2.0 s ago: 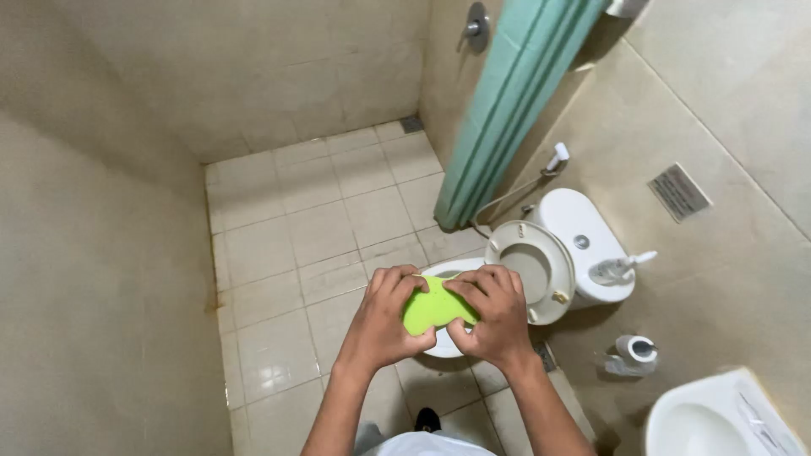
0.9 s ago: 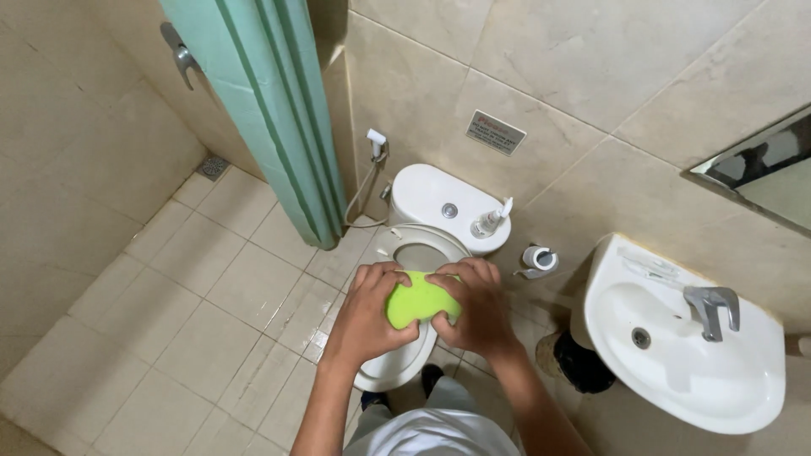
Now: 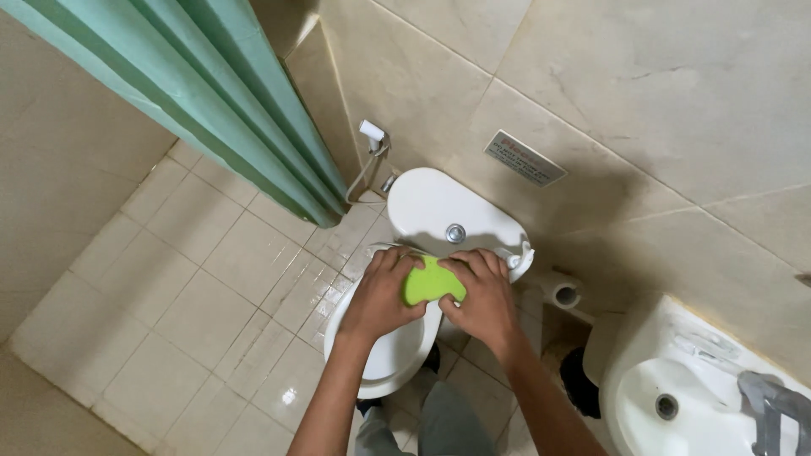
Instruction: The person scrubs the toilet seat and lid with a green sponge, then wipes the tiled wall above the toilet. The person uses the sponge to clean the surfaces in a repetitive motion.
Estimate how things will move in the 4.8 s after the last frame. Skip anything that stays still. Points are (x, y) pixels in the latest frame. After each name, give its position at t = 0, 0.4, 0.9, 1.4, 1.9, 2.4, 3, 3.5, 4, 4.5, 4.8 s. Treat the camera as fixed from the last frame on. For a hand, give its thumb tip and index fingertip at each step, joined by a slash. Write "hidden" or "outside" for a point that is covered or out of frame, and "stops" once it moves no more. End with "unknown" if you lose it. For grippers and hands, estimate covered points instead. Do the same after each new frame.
green sponge: (432, 281) (429, 224) (423, 186) (418, 179) (427, 184) stops
white toilet seat ring: (403, 255) (403, 255) (403, 255) (403, 255) (412, 255) (405, 254) (402, 266) (399, 276) (387, 315) (384, 306) (402, 292)
left hand: (421, 305)/(419, 265) (417, 254)/(417, 221) (412, 223)/(419, 193) (409, 225)/(415, 195) (402, 262)/(411, 239) (391, 261)/(406, 246) (395, 276)/(401, 269) (385, 298)/(393, 288) (359, 363)/(368, 349) (349, 366)/(354, 352) (361, 355)/(368, 339)
right hand: (449, 297)/(443, 264) (441, 248)/(437, 219) (434, 222)/(435, 195) (430, 222)/(433, 195) (426, 264)/(422, 245) (428, 267)/(418, 250) (421, 286)/(413, 270) (410, 307)/(403, 292) (388, 372)/(374, 354) (378, 380)/(360, 361) (385, 368)/(369, 348)

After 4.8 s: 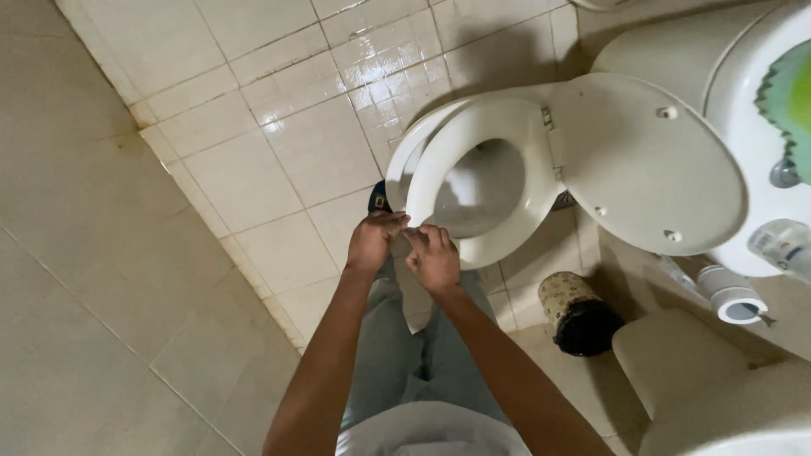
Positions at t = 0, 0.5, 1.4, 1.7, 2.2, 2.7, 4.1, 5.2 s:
white toilet seat ring: (482, 184) (486, 170) (497, 152) (504, 151) (483, 152) (436, 209) stops
white toilet lid: (648, 162) (648, 162) (648, 162) (648, 162) (648, 162) (648, 162) (532, 191) (534, 187)
left hand: (392, 231)/(408, 218) (404, 219)/(407, 209) (412, 207)/(408, 182) (413, 205)/(410, 177) (406, 208)/(400, 181) (409, 231)/(408, 208) (514, 189)/(545, 167) (522, 177)/(527, 174)
right hand: (414, 257)/(408, 230) (419, 240)/(411, 222) (411, 207)/(410, 198) (414, 205)/(414, 193) (417, 204)/(416, 188) (427, 233)/(428, 212) (552, 235)/(573, 211) (553, 212)/(553, 198)

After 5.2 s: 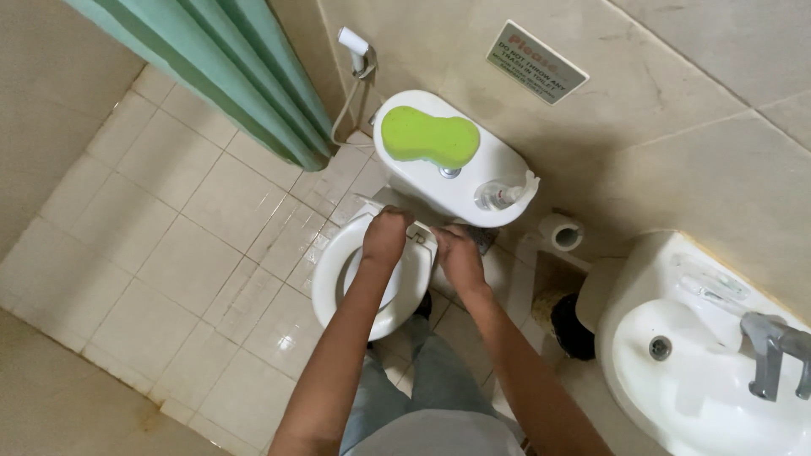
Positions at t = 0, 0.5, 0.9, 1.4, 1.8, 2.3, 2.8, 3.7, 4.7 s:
white toilet lid: (419, 224) (390, 249) (391, 256) (390, 250) (411, 236) (430, 227) (442, 225) (450, 219) (389, 337)
left hand: (405, 223)/(410, 218) (392, 271)/(400, 264) (391, 301)/(401, 293) (401, 306)/(408, 295) (401, 306)/(410, 291) (413, 303)/(417, 291) (411, 303)/(415, 291) (408, 296)/(411, 282) (419, 347)/(419, 331)
right hand: (437, 237)/(431, 226) (426, 284)/(422, 272) (424, 308)/(419, 296) (435, 306)/(427, 296) (437, 306)/(426, 298) (441, 303)/(430, 299) (436, 303)/(427, 301) (430, 296)/(423, 294) (447, 332)/(442, 321)

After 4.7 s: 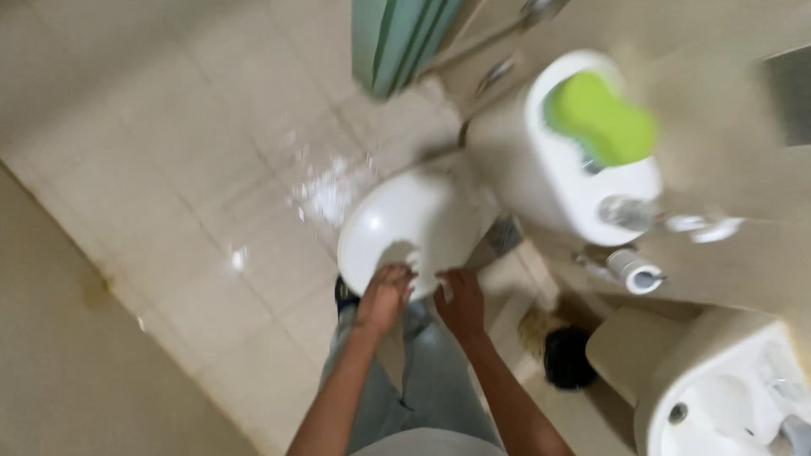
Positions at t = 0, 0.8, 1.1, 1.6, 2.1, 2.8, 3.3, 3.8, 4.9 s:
green sponge: (601, 119) (601, 119) (601, 119) (552, 138) (544, 136) (334, 274) outside outside outside
left hand: (408, 288)/(415, 275) (451, 230)/(460, 198) (475, 213)/(485, 181) (504, 171)/(520, 126) (489, 158)/(519, 116) (333, 300)/(298, 264) outside outside outside
right hand: (440, 285)/(439, 274) (506, 203)/(513, 180) (543, 178)/(556, 152) (531, 174)/(564, 138) (534, 174)/(564, 132) (373, 264)/(349, 219) (254, 428)/(210, 418) outside outside

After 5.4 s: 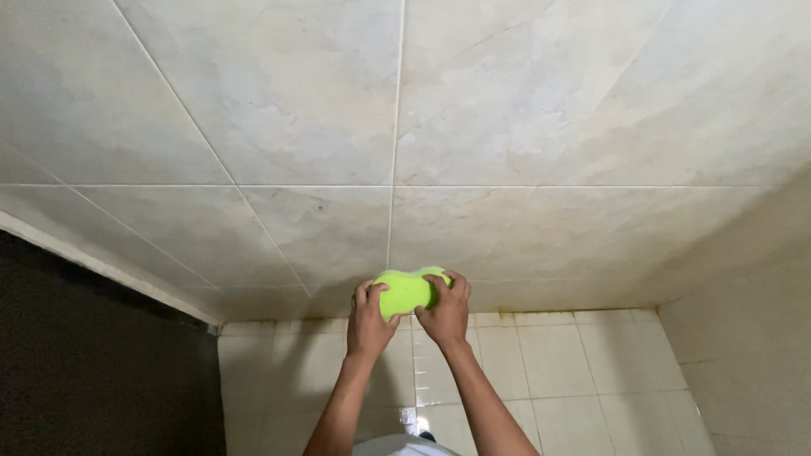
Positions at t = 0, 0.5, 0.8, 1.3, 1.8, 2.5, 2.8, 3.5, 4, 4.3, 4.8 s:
green sponge: (409, 291) (405, 245) (420, 175) (447, 101) (466, 97) (462, 126) (463, 132) (477, 108) (474, 121) (499, 103) (507, 98)
left hand: (398, 315)/(385, 286) (389, 272)/(380, 234) (399, 207)/(389, 163) (426, 132)/(409, 77) (453, 84)/(434, 69) (451, 127)/(431, 108) (454, 136)/(415, 106) (450, 106)/(433, 76) (458, 135)/(430, 99) (482, 116)/(454, 75) (490, 108)/(466, 70)
right hand: (420, 309)/(427, 279) (416, 266)/(425, 236) (431, 206)/(450, 170) (456, 127)/(481, 87) (471, 123)/(495, 80) (471, 145)/(492, 118) (468, 147)/(491, 127) (493, 102)/(512, 97) (492, 113)/(508, 112) (530, 90)/(538, 94) (546, 83)/(551, 91)

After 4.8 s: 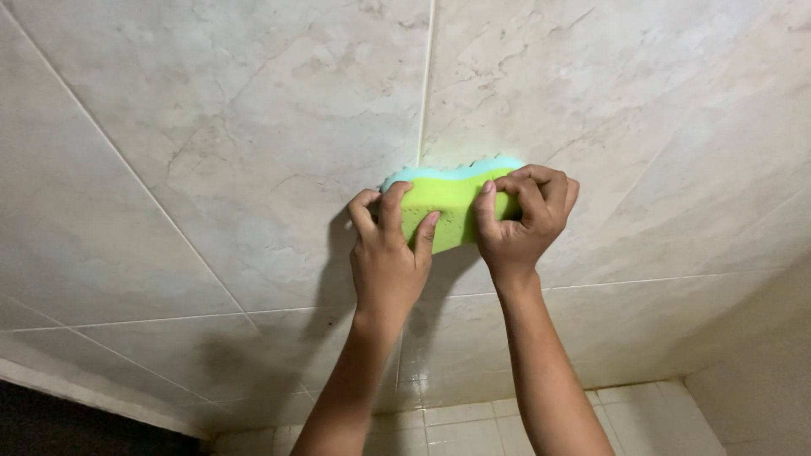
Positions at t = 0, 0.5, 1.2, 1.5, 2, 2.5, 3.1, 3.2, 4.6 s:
green sponge: (451, 205) (451, 216) (451, 224) (448, 219) (451, 210) (454, 222) (464, 217) (467, 213) (483, 219)
left hand: (434, 217)/(402, 184) (434, 228)/(402, 195) (435, 233)/(403, 201) (433, 226)/(402, 195) (435, 219)/(404, 186) (439, 231)/(408, 199) (442, 226)/(413, 197) (448, 223)/(417, 192) (471, 228)/(442, 193)
right hand: (491, 186)/(497, 193) (487, 198)/(492, 206) (485, 206)/(491, 213) (485, 199)/(490, 207) (492, 191)/(497, 199) (492, 202)/(497, 210) (492, 209)/(506, 197) (500, 200)/(510, 191) (521, 201)/(531, 196)

